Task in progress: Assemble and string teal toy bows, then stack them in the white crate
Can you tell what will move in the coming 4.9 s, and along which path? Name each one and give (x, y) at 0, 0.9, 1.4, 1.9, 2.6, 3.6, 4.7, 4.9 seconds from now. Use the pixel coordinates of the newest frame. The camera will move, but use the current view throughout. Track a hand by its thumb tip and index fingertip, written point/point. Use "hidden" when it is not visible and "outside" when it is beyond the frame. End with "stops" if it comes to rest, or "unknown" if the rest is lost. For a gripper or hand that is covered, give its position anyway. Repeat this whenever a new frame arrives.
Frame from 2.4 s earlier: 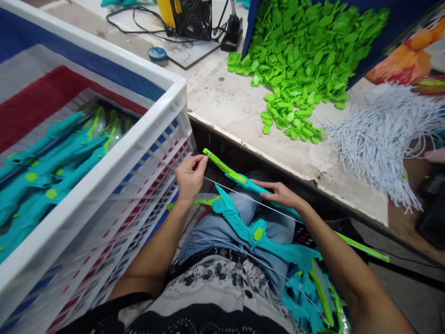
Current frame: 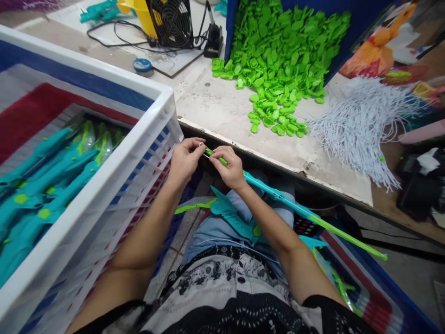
teal toy bow with green tips: (256, 232) (256, 232) (256, 232) (256, 232) (255, 234) (262, 236) (263, 239) (264, 240)
white bowstring: (285, 199) (299, 187) (303, 192) (299, 201) (302, 204) stops
white bowstring: (257, 251) (257, 251) (257, 251) (242, 249) (222, 246) (235, 252) stops
left hand: (208, 146)/(206, 147) (206, 145)/(205, 149) (217, 150)/(216, 150) (216, 166)/(215, 158) (211, 239)/(206, 247) (184, 193)/(184, 192) (183, 183)/(184, 181) (182, 182)/(183, 182)
right hand: (209, 160)/(209, 165) (209, 147)/(204, 144) (219, 148)/(218, 152) (228, 172)/(222, 169) (206, 207)/(200, 194) (215, 203)/(208, 191) stops

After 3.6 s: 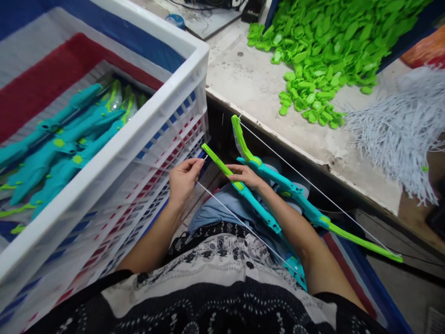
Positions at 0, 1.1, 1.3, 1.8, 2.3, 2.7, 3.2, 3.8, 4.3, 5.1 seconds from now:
teal toy bow with green tips: (268, 219) (267, 222) (268, 223) (266, 226) (263, 227) (266, 228) (267, 220) (252, 227) (253, 222) (252, 228)
white bowstring: (243, 224) (244, 224) (244, 224) (243, 224) (239, 224) (245, 218) (258, 230) (242, 231) (241, 229) (231, 234)
left hand: (204, 160)/(202, 160) (204, 150)/(204, 150) (203, 149)/(203, 150) (207, 149)/(203, 143) (204, 153)/(203, 149) (207, 156)/(201, 152) (203, 151)/(202, 149) (199, 156)/(197, 158) (193, 154)/(195, 154) (194, 174)/(196, 175)
right hand: (229, 178)/(223, 167) (229, 178)/(224, 166) (229, 178)/(224, 166) (227, 180)/(222, 168) (209, 157)/(205, 151) (205, 148)/(207, 152) (193, 176)/(191, 180) (199, 153)/(191, 152) (197, 153)/(190, 154) (198, 167)/(197, 171)

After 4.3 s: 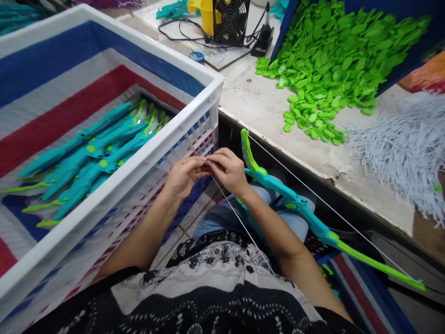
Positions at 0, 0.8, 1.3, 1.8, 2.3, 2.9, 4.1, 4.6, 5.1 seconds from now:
teal toy bow with green tips: (292, 201) (292, 201) (298, 206) (292, 204) (292, 206) (295, 205) (290, 210) (292, 214) (13, 94)
teal toy bow with green tips: (257, 229) (257, 237) (270, 240) (272, 239) (272, 239) (272, 239) (284, 216) (293, 228) outside
white bowstring: (332, 206) (332, 206) (329, 207) (327, 215) (322, 193) (325, 200) (308, 192) (338, 221) (183, 186)
white bowstring: (245, 231) (236, 239) (242, 244) (241, 241) (241, 241) (241, 241) (296, 197) (349, 237) (156, 189)
left hand: (205, 162)/(206, 162) (204, 181)/(206, 182) (203, 185)/(202, 186) (247, 125)/(249, 127) (251, 136)/(251, 133) (248, 147)/(249, 137) (268, 207)/(281, 188) (293, 201)/(294, 201) (16, 120)/outside
right hand: (209, 162)/(203, 162) (207, 174)/(206, 178) (256, 130)/(252, 130) (242, 135)/(241, 139) (273, 107)/(269, 111) (280, 159)/(273, 156) (294, 199)/(289, 196) unknown

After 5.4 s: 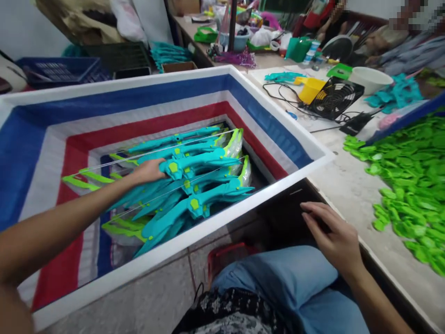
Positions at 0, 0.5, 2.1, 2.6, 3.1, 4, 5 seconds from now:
teal toy bow with green tips: (177, 163) (181, 174) hidden hidden hidden hidden hidden
teal toy bow with green tips: (173, 168) (179, 178) hidden hidden hidden hidden hidden
white bowstring: (159, 148) (172, 164) hidden hidden hidden hidden hidden
white bowstring: (156, 153) (169, 168) hidden hidden hidden hidden hidden
teal toy bow with green tips: hidden hidden hidden outside outside (357, 320) (352, 308)
left hand: (169, 175)/(167, 164) (176, 185)/(177, 177) unknown

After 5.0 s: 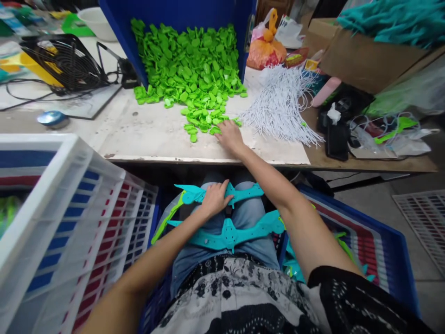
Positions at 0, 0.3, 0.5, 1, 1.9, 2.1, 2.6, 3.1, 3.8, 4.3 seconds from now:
teal toy bow with green tips: (228, 195) (227, 193) (229, 193) (230, 194) (229, 194) (230, 193) (230, 194) (233, 188) (236, 191) (237, 191)
small green plastic cap: (218, 132) (230, 140) (237, 145) (237, 152) (232, 195) (232, 194) (231, 190) hidden hidden hidden
small green plastic cap: hidden hidden hidden hidden hidden hidden (227, 126) (242, 145) (235, 196) (238, 196)
left hand: (232, 194)/(227, 179) (231, 194)/(227, 180) (233, 193)/(229, 179) (233, 181)/(231, 187) (235, 190)/(234, 188) (234, 190)/(233, 184) (231, 204)/(237, 189) (236, 193)/(235, 189) (239, 189)/(236, 193) (238, 195)/(234, 192)

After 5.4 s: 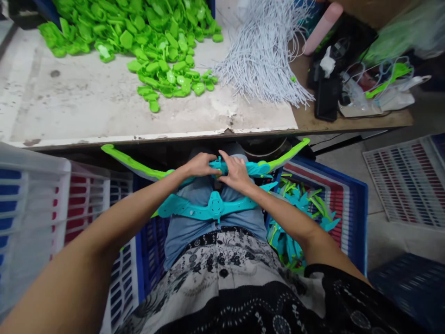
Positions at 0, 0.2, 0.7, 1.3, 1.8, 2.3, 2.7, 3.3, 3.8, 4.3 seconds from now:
white bowstring: hidden hidden hidden (301, 144) (284, 138) (278, 140) (244, 167) (253, 193) (216, 190) (209, 173)
left hand: (222, 174)/(216, 168) (218, 178)/(220, 167) (212, 173)/(225, 162) (244, 203)/(246, 198) (280, 187)/(280, 186) (295, 189)/(293, 190) (209, 148)/(212, 158) (210, 194)/(207, 190) (142, 174)/(145, 175) (117, 130)/(122, 134)
right hand: (217, 177)/(218, 154) (223, 178)/(217, 162) (262, 98)/(259, 98) (314, 184)/(314, 185) (305, 185)/(304, 186) (297, 187)/(296, 183) (296, 186)/(309, 174) (211, 179)/(203, 171) (215, 170)/(201, 160) (214, 171)/(202, 161)

